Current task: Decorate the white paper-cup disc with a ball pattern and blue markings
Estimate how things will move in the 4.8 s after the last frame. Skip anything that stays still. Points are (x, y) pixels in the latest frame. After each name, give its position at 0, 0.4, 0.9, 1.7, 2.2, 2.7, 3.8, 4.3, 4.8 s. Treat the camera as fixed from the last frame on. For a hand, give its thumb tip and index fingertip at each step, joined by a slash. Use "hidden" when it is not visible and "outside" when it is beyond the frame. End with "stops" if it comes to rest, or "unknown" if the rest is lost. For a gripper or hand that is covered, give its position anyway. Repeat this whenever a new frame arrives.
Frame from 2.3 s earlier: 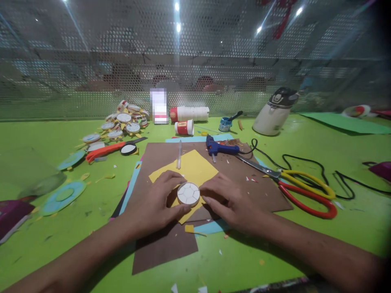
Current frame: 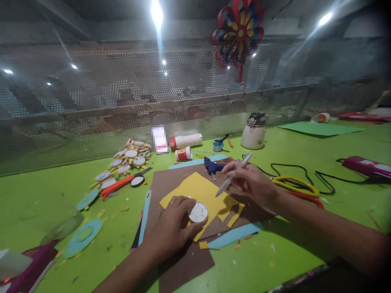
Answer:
clear silver pen: (234, 175) (227, 195) stops
right hand: (227, 173)/(224, 174) (223, 194)/(221, 196) (221, 191)/(226, 201) stops

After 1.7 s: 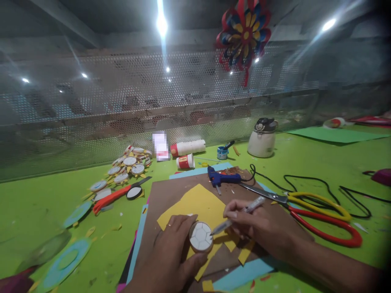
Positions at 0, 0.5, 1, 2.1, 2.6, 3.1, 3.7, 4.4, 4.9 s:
clear silver pen: (237, 216) (237, 218) (237, 218) (238, 217) (237, 217) (238, 218) (245, 216) (230, 236) (230, 236)
left hand: (199, 255)/(200, 221) (201, 253)/(203, 227) (201, 253)/(204, 227) (201, 253)/(201, 227) (202, 255)/(200, 228) (201, 254)/(200, 229) (204, 256)/(198, 221) (201, 245)/(201, 230) (200, 251)/(201, 232)
right hand: (225, 212)/(230, 220) (225, 213)/(230, 223) (225, 214)/(231, 224) (226, 215)/(231, 224) (226, 214)/(230, 223) (227, 216)/(231, 224) (236, 216)/(222, 206) (228, 154)/(228, 150) (216, 148)/(220, 145)

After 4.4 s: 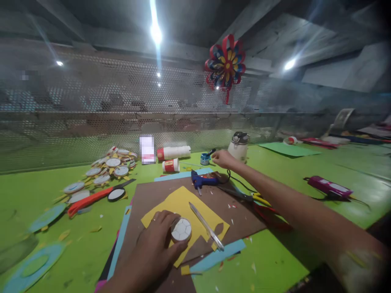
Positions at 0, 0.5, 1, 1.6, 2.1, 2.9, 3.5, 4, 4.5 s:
small blue paint jar: (205, 159) (204, 161) (179, 181) (178, 190) stops
blue and black marker: (211, 153) (210, 151) (185, 165) (186, 178) (184, 173) (183, 175) (196, 165) (203, 189) (202, 199)
left hand: (182, 239)/(183, 226) (181, 245)/(183, 228) (181, 244)/(183, 224) (182, 249)/(183, 217) (181, 252)/(182, 216) (180, 251)/(184, 226) (184, 245)/(182, 225) (183, 248)/(180, 227) (183, 250)/(182, 228)
right hand: (210, 160)/(210, 157) (201, 155)/(204, 152) (176, 183)/(175, 165) (192, 182)/(191, 169) (178, 173)/(180, 176) (179, 176)/(182, 179) (196, 159)/(202, 164) (209, 172)/(208, 182) (205, 184)/(201, 193)

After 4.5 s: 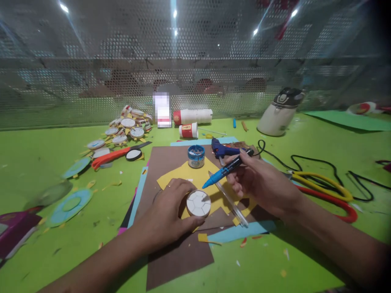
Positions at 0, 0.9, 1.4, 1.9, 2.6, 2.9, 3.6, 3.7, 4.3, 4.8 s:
blue and black marker: (228, 169) (232, 179) (233, 176) (230, 181) stops
left hand: (200, 216)/(199, 195) (197, 220)/(199, 195) (197, 217)/(204, 192) (195, 200)/(200, 192) (197, 211)/(200, 194) (195, 213)/(200, 194) (195, 214)/(200, 194) (195, 216)/(200, 193) (198, 215)/(202, 192) (199, 216)/(202, 192)
right hand: (236, 152)/(227, 163) (227, 169)/(227, 180) (230, 167)/(224, 176) (227, 171)/(221, 181) stops

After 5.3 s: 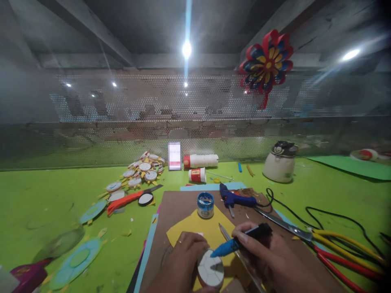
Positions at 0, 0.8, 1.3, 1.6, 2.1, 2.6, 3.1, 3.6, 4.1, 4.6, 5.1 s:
blue and black marker: (241, 242) (241, 241) (241, 241) (241, 241) (240, 235) (245, 242) (243, 243) (238, 250) stops
right hand: (236, 230)/(235, 239) (235, 230)/(235, 241) (236, 230)/(235, 240) (236, 229)/(236, 240) (236, 225)/(233, 234) (233, 230)/(239, 240) (234, 236)/(236, 247) (226, 246)/(228, 250) (224, 249)/(224, 250) (224, 251)/(224, 252) (227, 248)/(227, 253)

